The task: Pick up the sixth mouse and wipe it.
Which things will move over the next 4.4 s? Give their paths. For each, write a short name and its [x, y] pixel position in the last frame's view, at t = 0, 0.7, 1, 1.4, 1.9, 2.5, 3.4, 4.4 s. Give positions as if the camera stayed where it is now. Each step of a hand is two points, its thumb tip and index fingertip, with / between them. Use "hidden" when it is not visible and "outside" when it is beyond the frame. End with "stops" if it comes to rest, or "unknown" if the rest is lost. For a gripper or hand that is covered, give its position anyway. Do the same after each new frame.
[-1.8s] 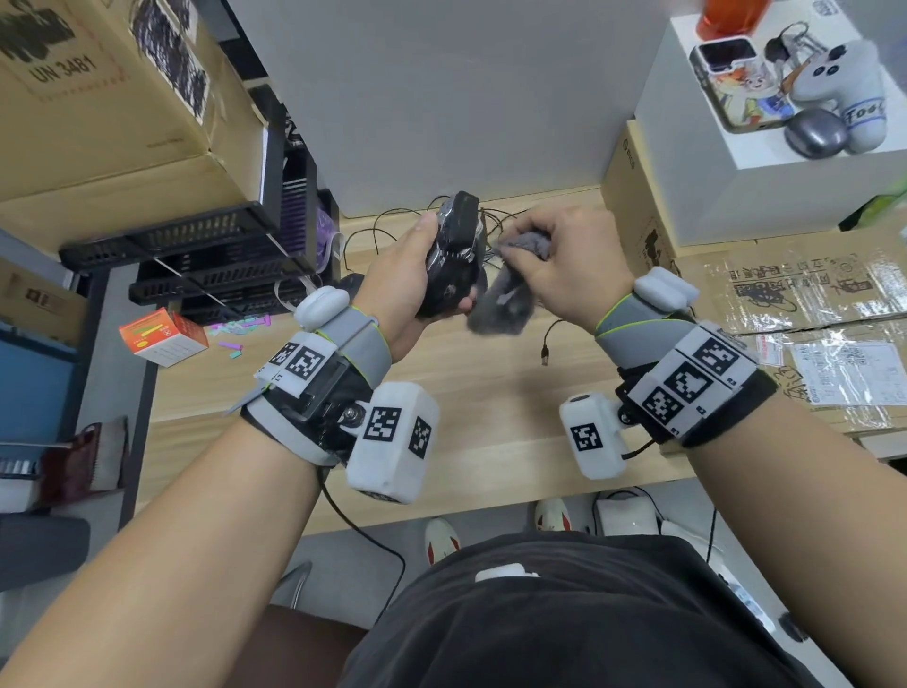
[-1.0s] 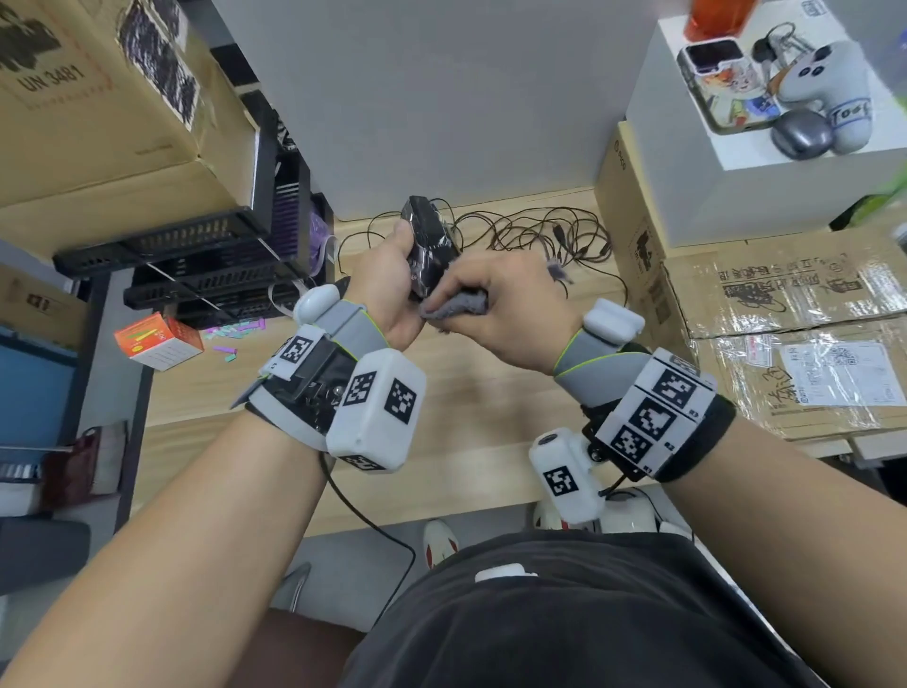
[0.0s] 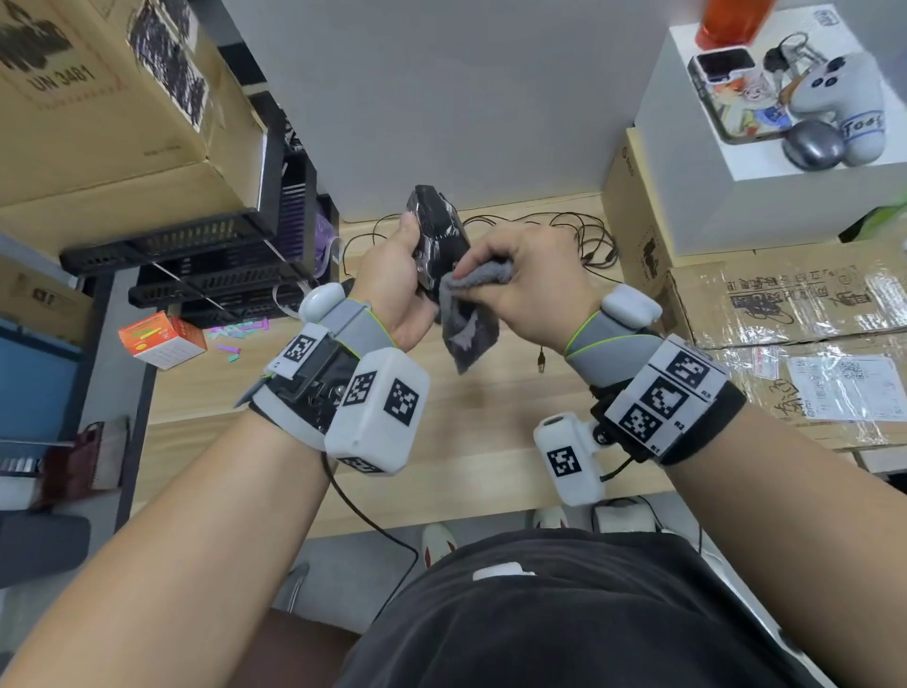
black gaming mouse with silver trim: [437, 238] [445, 258] [439, 267] [444, 266] [445, 270] [436, 291] [443, 270] [473, 245]
gray cloth: [469, 312] [495, 295] [499, 269] [495, 290] [501, 300] [486, 286] [484, 259] [522, 264]
left hand: [410, 217]/[454, 228] [416, 227]/[463, 236] [411, 216]/[468, 243] [426, 218]/[469, 242] [411, 225]/[474, 262] [442, 229]/[465, 269] [449, 187]/[497, 236] [449, 193]/[508, 228]
right hand: [446, 286]/[454, 276] [467, 253]/[473, 243] [468, 271]/[468, 257] [486, 240]/[489, 234] [494, 264]/[497, 257] [464, 262]/[466, 230] [458, 243]/[468, 238] [506, 245]/[520, 240]

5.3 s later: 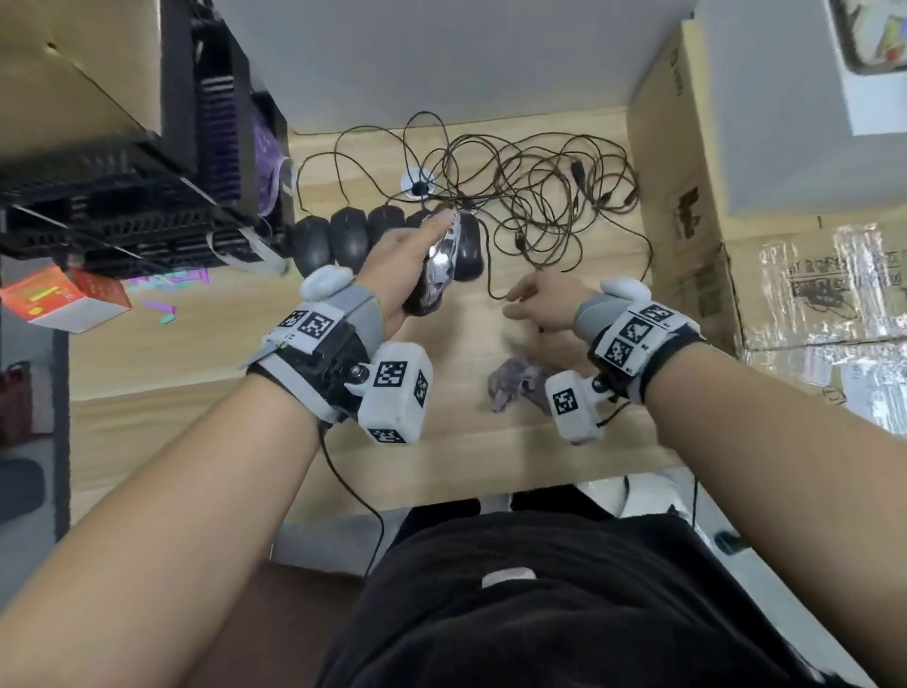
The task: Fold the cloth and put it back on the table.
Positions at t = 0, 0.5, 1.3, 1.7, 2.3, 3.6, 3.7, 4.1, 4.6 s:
black gaming mouse with silver trim: [438, 262] [446, 219] [513, 216] [514, 216] [511, 235] [496, 244] stops
gray cloth: [519, 384] [519, 384] [519, 384] [519, 384] [519, 384] [481, 323] [474, 321] [427, 353] [407, 337]
left hand: [454, 213]/[458, 248] [480, 208]/[461, 205] [537, 219]/[496, 200] [537, 211]/[508, 204] [500, 227]/[483, 207] [476, 332]/[465, 312] [467, 328]/[453, 305] [444, 325]/[449, 323] [368, 334]/[353, 339]
right hand: [502, 309]/[508, 302] [521, 278]/[537, 265] [566, 234]/[594, 213] [532, 246]/[517, 233] [511, 247]/[521, 217] [463, 292]/[485, 301] [468, 318]/[478, 299] [452, 352]/[462, 341] [447, 302]/[463, 314]

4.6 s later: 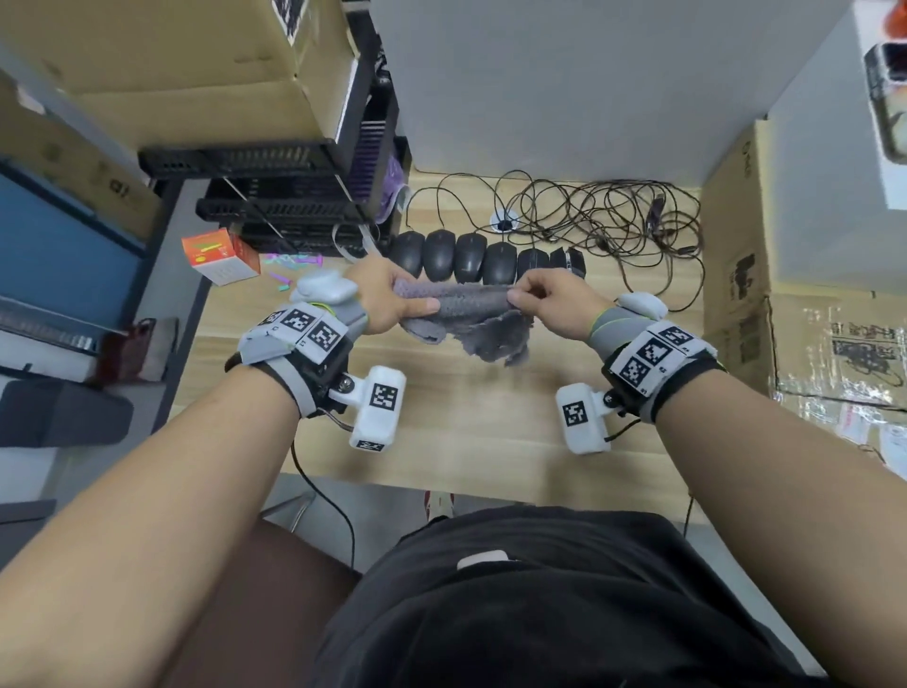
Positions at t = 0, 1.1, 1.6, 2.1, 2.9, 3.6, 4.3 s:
gray cloth: [471, 316] [422, 273] [461, 291] [450, 314] [465, 392] [463, 382] [425, 377]
left hand: [442, 302]/[429, 303] [345, 272]/[370, 248] [468, 308]/[459, 294] [397, 305]/[377, 309] [417, 405]/[413, 390] [440, 414]/[437, 392] [416, 423]/[428, 400]
right hand: [509, 294]/[520, 306] [487, 260]/[495, 267] [438, 250]/[447, 253] [506, 282]/[521, 286] [519, 406]/[532, 411] [504, 390]/[522, 390] [436, 396]/[437, 391]

